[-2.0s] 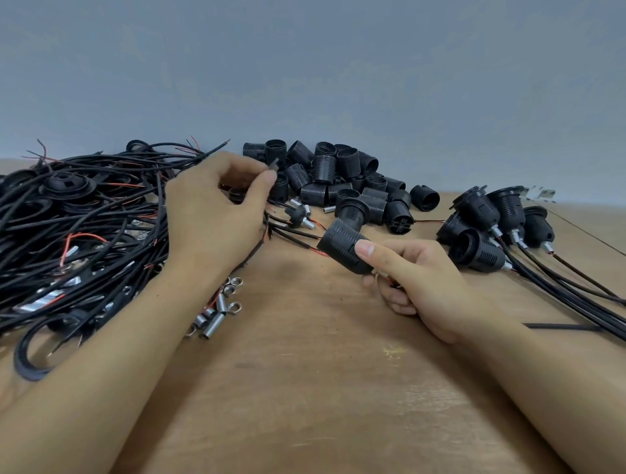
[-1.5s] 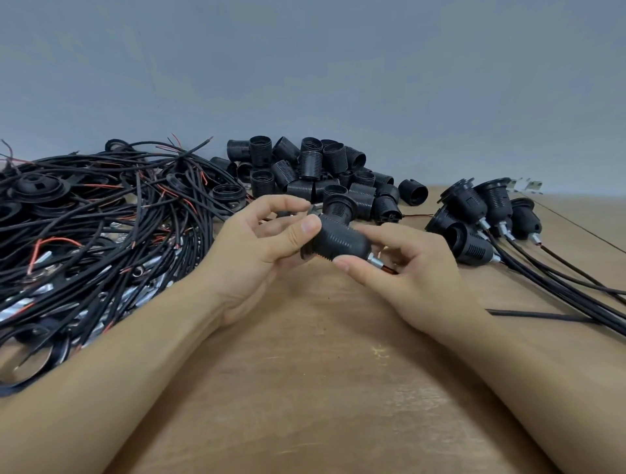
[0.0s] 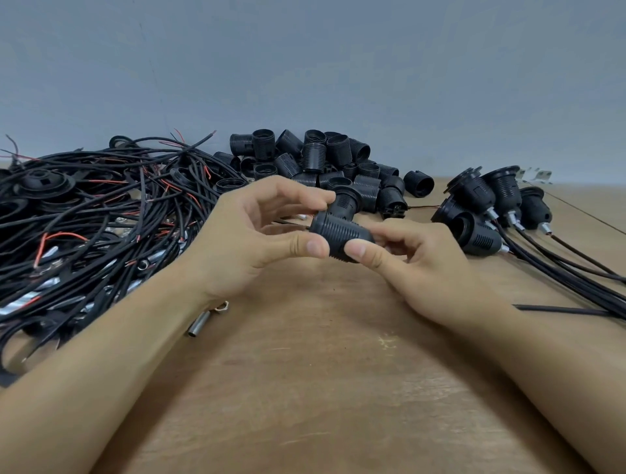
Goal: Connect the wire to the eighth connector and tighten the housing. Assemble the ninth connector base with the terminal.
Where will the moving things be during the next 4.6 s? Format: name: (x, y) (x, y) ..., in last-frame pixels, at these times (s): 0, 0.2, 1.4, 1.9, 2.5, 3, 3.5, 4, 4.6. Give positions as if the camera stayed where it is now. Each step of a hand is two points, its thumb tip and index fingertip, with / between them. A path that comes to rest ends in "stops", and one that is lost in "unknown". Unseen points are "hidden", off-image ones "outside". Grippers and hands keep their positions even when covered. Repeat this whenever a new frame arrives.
black threaded lamp socket with cable: (340, 236) (342, 230) (338, 250) (342, 242) (407, 183) (383, 203) stops
black plastic flange ring: (316, 231) (318, 224) (314, 247) (321, 239) (404, 163) (380, 189) stops
left hand: (327, 250)/(322, 207) (318, 190)/(321, 206) (214, 137)/(301, 180) (265, 157)/(299, 182) (319, 201)/(324, 199) (267, 228)/(264, 225) (238, 234)/(237, 226) (248, 198)/(265, 197) (265, 167)/(256, 165)
right hand: (347, 243)/(349, 245) (359, 232)/(350, 242) (353, 248)/(338, 242) (356, 242)/(345, 240) (439, 185)/(436, 196) (357, 246)/(351, 246) (357, 248)/(354, 252) (356, 248)/(352, 252) (354, 248)/(349, 252)

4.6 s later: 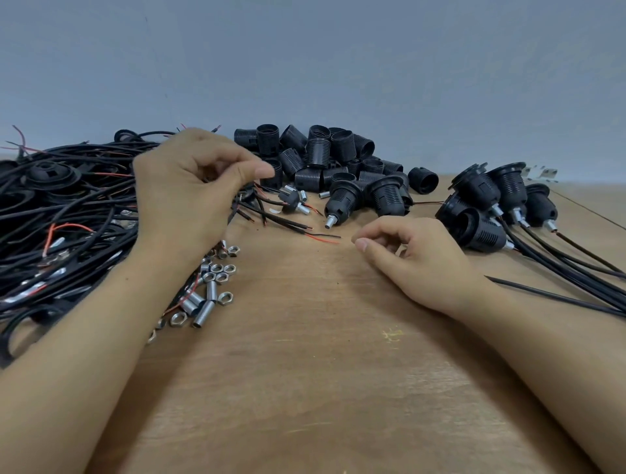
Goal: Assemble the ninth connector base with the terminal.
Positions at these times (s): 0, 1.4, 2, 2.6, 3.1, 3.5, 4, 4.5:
silver threaded metal tube: hidden (341, 240) (345, 240) (345, 227) (351, 221) (347, 227) (362, 216) (366, 212)
small silver hex nut: hidden (331, 238) (333, 237) (340, 226) (351, 220) (348, 227) (364, 217) (369, 213)
left hand: (271, 159)/(262, 157) (330, 236)/(329, 224) (330, 233)/(336, 229) (314, 232)/(325, 201) (291, 240)/(329, 184) (309, 254)/(343, 201) (232, 219)/(228, 201) (306, 142)/(294, 141)
right hand: (359, 242)/(353, 246) (347, 245)/(344, 244) (346, 247)/(347, 243) (355, 224)/(359, 244) (360, 220)/(362, 241) (358, 223)/(360, 244) (369, 217)/(368, 229) (372, 213)/(372, 223)

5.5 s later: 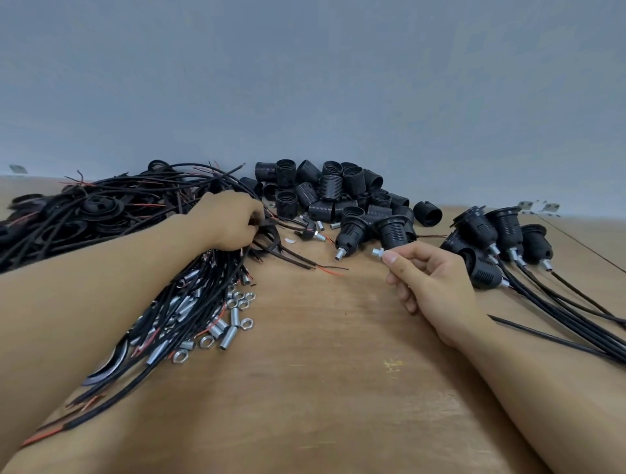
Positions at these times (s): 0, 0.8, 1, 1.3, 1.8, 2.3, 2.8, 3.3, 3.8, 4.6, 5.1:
silver threaded metal tube: (379, 253) (377, 254) (378, 256) (377, 256) (378, 256) (377, 256) (377, 255) (377, 256) (377, 254) (370, 259) (364, 270)
small silver hex nut: (380, 253) (379, 255) (380, 256) (379, 256) (380, 256) (379, 256) (379, 256) (379, 257) (378, 254) (366, 258) (362, 269)
black domed socket cap: hidden hidden hidden hidden hidden hidden hidden hidden (294, 216) (347, 260) (350, 268)
tangled bunch of black cables: (127, 205) (110, 236) (114, 233) (118, 218) (141, 193) (155, 255) (148, 254) (152, 263) (171, 255) stops
left hand: (256, 223)/(261, 221) (223, 223)/(223, 200) (244, 230)/(220, 212) (233, 228)/(226, 209) (276, 209)/(278, 192) (212, 214)/(232, 200) (204, 184)/(213, 171) (221, 223)/(237, 222) (324, 220)/(294, 212) (341, 240)/(354, 244) (351, 262)/(357, 250)
right hand: (384, 252)/(382, 260) (384, 254)/(381, 262) (385, 255)/(382, 263) (385, 255)/(381, 264) (385, 254)/(382, 262) (383, 253)/(380, 264) (384, 254)/(380, 262) (383, 255)/(380, 265) (383, 253)/(380, 257) (371, 264)/(372, 258) (370, 270)/(367, 282)

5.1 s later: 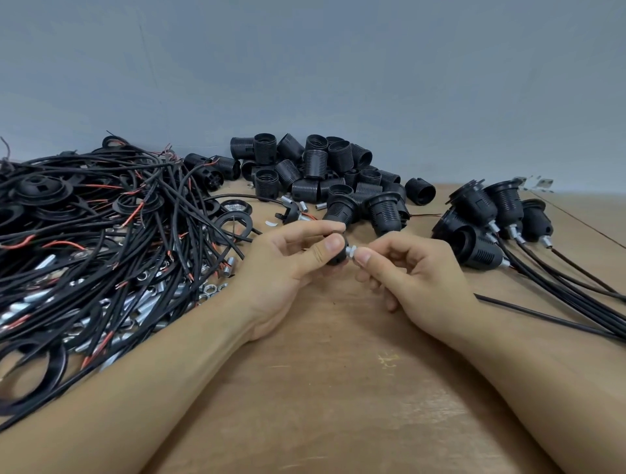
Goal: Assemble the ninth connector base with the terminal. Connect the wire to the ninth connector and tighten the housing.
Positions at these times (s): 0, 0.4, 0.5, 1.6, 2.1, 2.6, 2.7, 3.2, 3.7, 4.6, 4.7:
silver threaded metal tube: (353, 252) (363, 255) (366, 257) (369, 246) (369, 247) (370, 250) (366, 249) (363, 246) (377, 244) hidden hidden
small silver hex nut: (351, 251) (359, 254) (362, 256) (361, 246) (361, 246) (361, 249) (361, 249) (361, 245) (374, 244) hidden hidden
black domed socket cap: (337, 251) (345, 251) (347, 251) (347, 238) (347, 239) (350, 241) (349, 240) (349, 243) (362, 248) (423, 202) (388, 220)
left hand: (338, 244)/(345, 230) (349, 258)/(351, 233) (351, 261)/(351, 233) (356, 255)/(354, 224) (357, 256)/(355, 224) (359, 259)/(358, 226) (359, 258)/(355, 226) (367, 258)/(352, 229) (237, 213)/(203, 205) (378, 273)/(362, 243) (384, 274)/(367, 215)
right hand: (360, 252)/(357, 266) (367, 234)/(381, 283) (367, 231)/(385, 286) (380, 214)/(367, 268) (381, 216)/(369, 275) (379, 219)/(381, 282) (369, 225)/(371, 270) (366, 229)/(368, 272) (379, 227)/(394, 276) (423, 208)/(412, 231) (405, 209)/(398, 240)

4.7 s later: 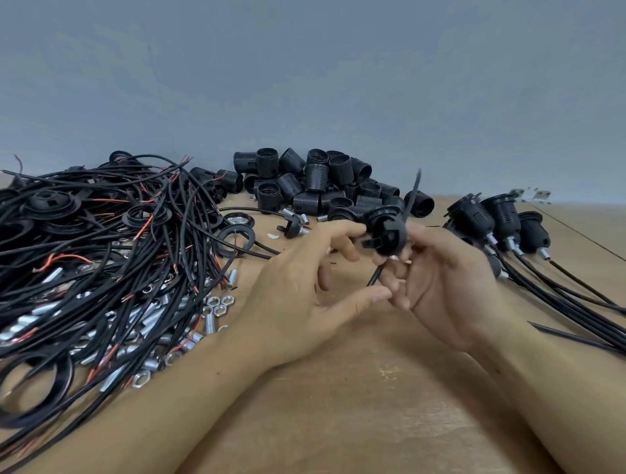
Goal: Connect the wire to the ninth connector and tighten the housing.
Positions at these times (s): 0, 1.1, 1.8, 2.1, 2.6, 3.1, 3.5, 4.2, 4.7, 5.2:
silver threaded metal tube: hidden hidden hidden hidden hidden (349, 265) (400, 240) hidden hidden hidden
black domed socket cap: (387, 235) (333, 254) (326, 244) (326, 245) (317, 234) (364, 259) (419, 230) hidden hidden (383, 281)
black two-core cable: (377, 275) (458, 201) (444, 213) (438, 214) (458, 230) (442, 235) (374, 260) (449, 292) (515, 320) (500, 303)
black threaded socket body: (269, 196) (269, 196) (269, 196) (269, 196) (269, 196) (269, 196) (269, 196) (269, 196) (269, 196) (284, 193)
left hand: (383, 287)/(367, 229) (331, 234)/(345, 238) (315, 218)/(348, 237) (313, 221)/(343, 239) (301, 212)/(327, 223) (347, 258)/(355, 241) (350, 277)/(357, 267) (359, 299)/(374, 277) (341, 281)/(351, 278) (292, 198)/(290, 186)
right hand: (404, 224)/(397, 254) (433, 210)/(431, 177) (432, 209)/(424, 206) (429, 212)/(420, 207) (404, 223)/(402, 226) (384, 236)/(363, 229) (421, 220)/(418, 206) unknown

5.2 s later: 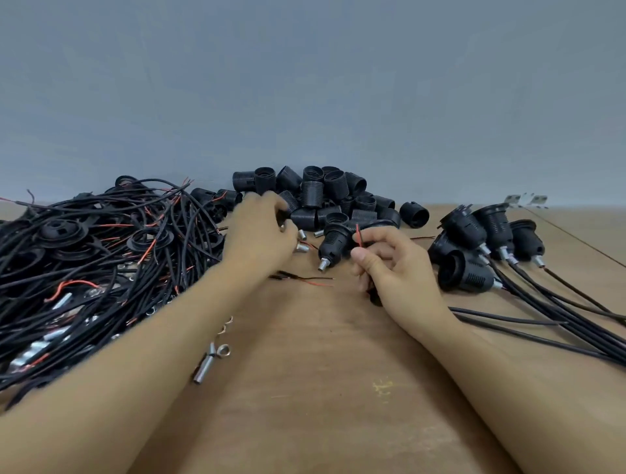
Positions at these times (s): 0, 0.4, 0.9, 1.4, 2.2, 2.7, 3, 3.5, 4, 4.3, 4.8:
black domed socket cap: (376, 296) (376, 295) (368, 296) (372, 281) (372, 285) (371, 285) (366, 288) (355, 298) hidden hidden hidden
black two-core cable: (489, 316) (496, 315) (484, 327) (467, 324) (463, 324) (463, 324) (461, 324) (446, 322) (455, 323) (455, 316) (446, 317)
black threaded socket body: (280, 212) (266, 197) (305, 260) (299, 268) (301, 271) (307, 272) (311, 280) (300, 275) (300, 268) (303, 268) (308, 273)
left hand: (287, 217)/(285, 205) (282, 205)/(265, 198) (298, 235)/(303, 241) (285, 231)/(312, 269) (294, 238)/(302, 269) (295, 236)/(306, 269) (299, 241)/(306, 280) (295, 241)/(299, 277) (291, 236)/(304, 267) (292, 235)/(306, 267) (298, 237)/(306, 269)
right hand: (356, 250)/(353, 243) (359, 244)/(360, 254) (341, 251)/(343, 257) (329, 263)/(330, 270) (322, 269)/(332, 281) (325, 267)/(334, 281) (321, 269)/(330, 283) (311, 275)/(322, 289) (331, 261)/(317, 252) (326, 268)/(321, 263) (317, 276)/(317, 280)

